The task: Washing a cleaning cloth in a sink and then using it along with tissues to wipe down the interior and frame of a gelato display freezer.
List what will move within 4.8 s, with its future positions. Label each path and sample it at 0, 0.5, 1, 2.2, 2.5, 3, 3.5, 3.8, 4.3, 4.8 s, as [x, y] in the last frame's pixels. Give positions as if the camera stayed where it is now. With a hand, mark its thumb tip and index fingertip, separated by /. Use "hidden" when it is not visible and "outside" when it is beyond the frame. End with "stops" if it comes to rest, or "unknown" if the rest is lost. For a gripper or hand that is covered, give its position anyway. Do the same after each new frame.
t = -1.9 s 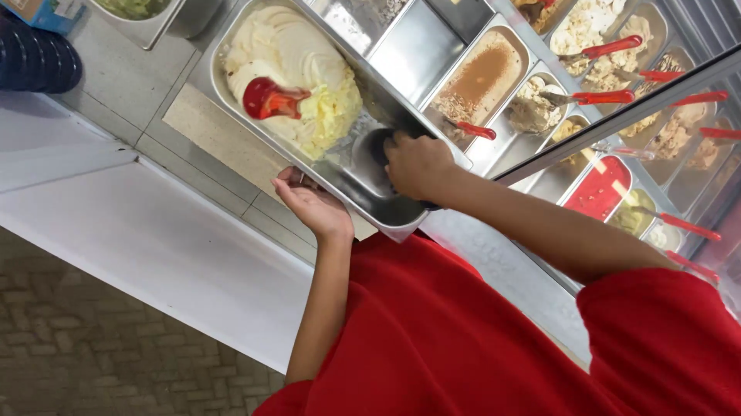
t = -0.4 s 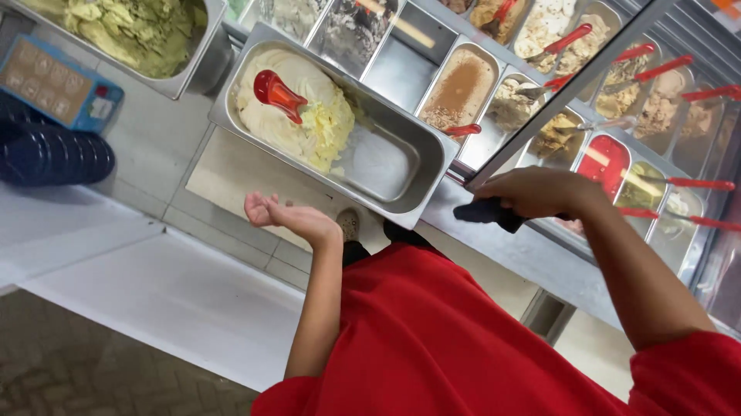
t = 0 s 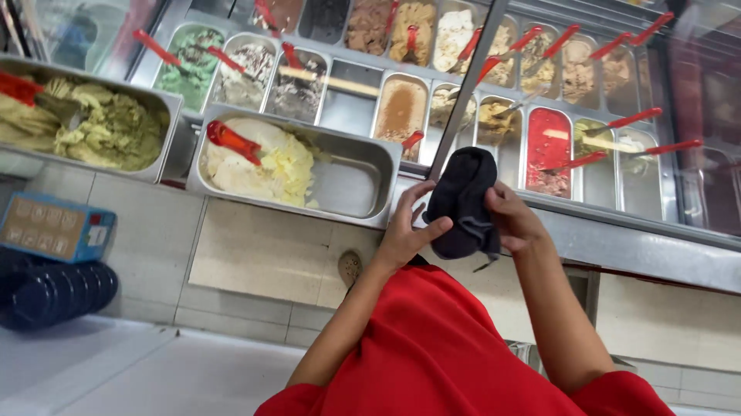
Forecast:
dark cleaning cloth: [465, 203] [453, 191] [443, 205] stops
left hand: [451, 224]/[431, 186] [453, 194]/[432, 171] [506, 126]/[498, 101] outside outside outside outside outside outside outside
right hand: [486, 194]/[470, 175] [470, 194]/[481, 173] [565, 46]/[567, 31] outside outside outside outside outside outside outside

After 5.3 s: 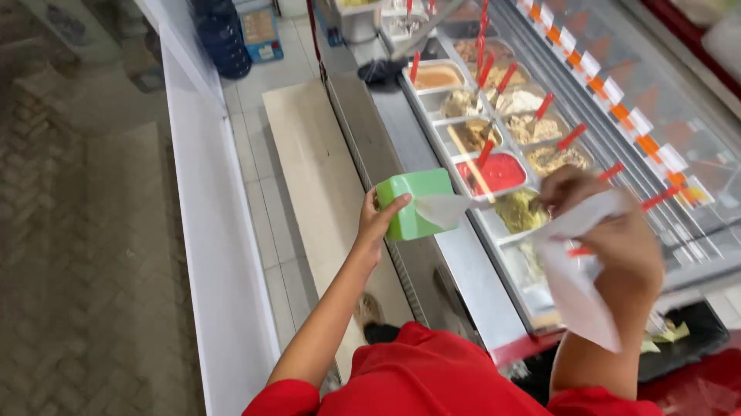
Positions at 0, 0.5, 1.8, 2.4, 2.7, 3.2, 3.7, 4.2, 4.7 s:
green tissue box: [417, 205] [392, 35] hidden hidden hidden hidden hidden hidden hidden
white tissue: [575, 263] outside outside outside outside [347, 23] [361, 57] [349, 26] [340, 11]
left hand: [406, 205]/[387, 191] [389, 27]/[391, 37] outside outside [337, 5]/[336, 21] [338, 1]/[335, 12] [332, 8]/[338, 15] outside outside
right hand: [555, 236]/[553, 220] outside outside outside outside [348, 18]/[351, 27] [364, 56]/[366, 60] [358, 22]/[358, 29] [338, 11]/[340, 16]

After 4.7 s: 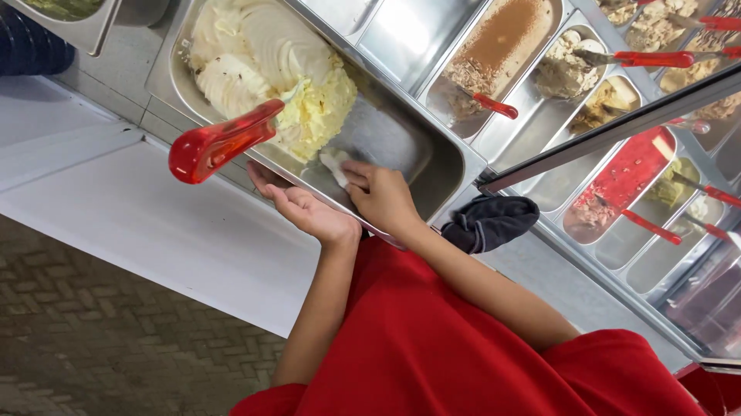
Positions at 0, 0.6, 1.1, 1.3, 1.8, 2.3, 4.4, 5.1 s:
white tissue: [336, 165] [303, 172] [363, 217] [245, 171] [266, 169] [344, 217] hidden [349, 122]
left hand: [268, 187]/[252, 158] [223, 199]/[249, 157] [161, 178]/[206, 123] [216, 205]/[249, 157] [202, 204]/[239, 147] [198, 195]/[235, 138] [204, 160]/[193, 129] [310, 222]/[307, 203]
right hand: [348, 190]/[341, 169] [343, 176]/[311, 181] [374, 232]/[363, 236] [253, 203]/[250, 168] [273, 199]/[261, 165] [359, 230]/[338, 220] outside [364, 134]/[357, 125]

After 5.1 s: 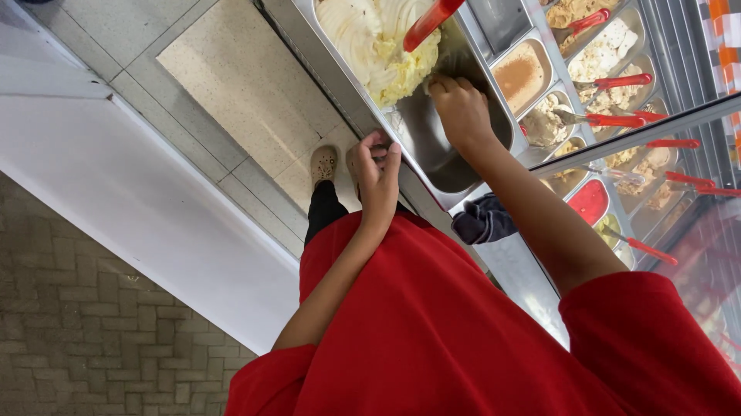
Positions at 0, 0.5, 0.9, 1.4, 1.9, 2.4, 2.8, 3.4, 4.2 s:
white tissue: [430, 84] [435, 100] [435, 89] [431, 91] [396, 110] [391, 133] [402, 123] [465, 144] outside
left hand: [397, 147]/[386, 138] [404, 153]/[400, 155] [402, 151]/[398, 153] [403, 146]/[399, 150] [401, 147]/[399, 151] [399, 148]/[398, 150] [398, 147]/[395, 151] [397, 155]/[403, 169] [622, 381]/[615, 378]
right hand: [439, 98]/[435, 88] [444, 110]/[439, 104] [439, 102]/[443, 97] [439, 104]/[432, 97] [397, 122]/[389, 126] [393, 133]/[387, 120] [400, 124]/[397, 115] [470, 156]/[463, 135] outside

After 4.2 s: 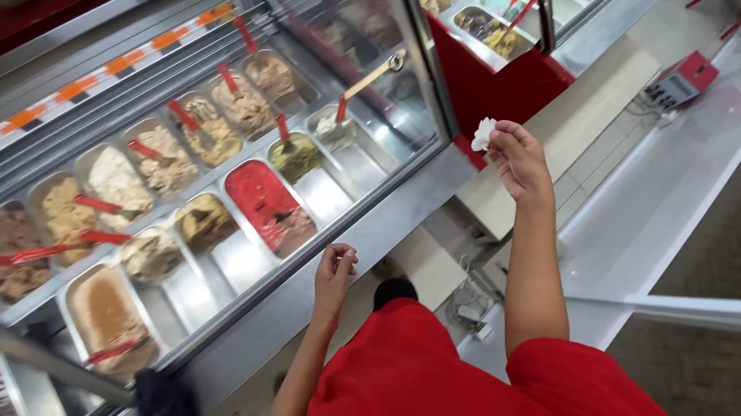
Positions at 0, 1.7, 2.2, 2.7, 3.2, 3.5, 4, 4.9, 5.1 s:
left hand: [350, 251]/[352, 252] outside outside outside outside outside outside outside outside
right hand: [490, 134]/[494, 126] outside unknown

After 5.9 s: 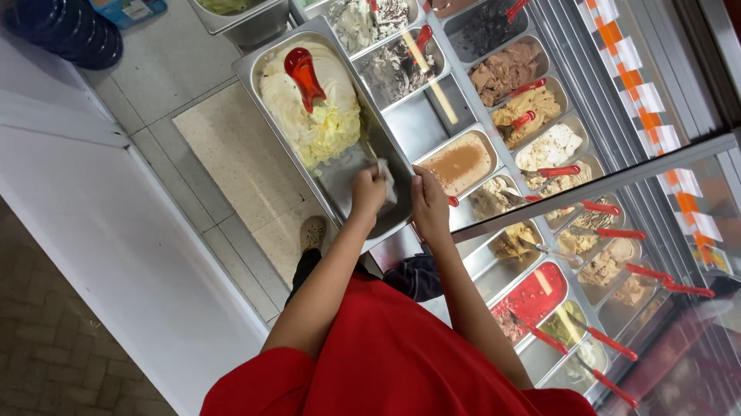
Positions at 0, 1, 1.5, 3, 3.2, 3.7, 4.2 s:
white tissue: [386, 180] [389, 187] [365, 178] [334, 171] [332, 173] [322, 170] [323, 190]
left hand: [389, 183]/[388, 173] [386, 196]/[390, 187] [320, 218]/[327, 203] [330, 215]/[322, 211] stops
right hand: [416, 178]/[408, 169] [438, 181]/[434, 166] [369, 176]/[367, 164] [342, 177]/[331, 172] [335, 180]/[327, 175] [333, 182]/[318, 179] [322, 189]/[312, 179]

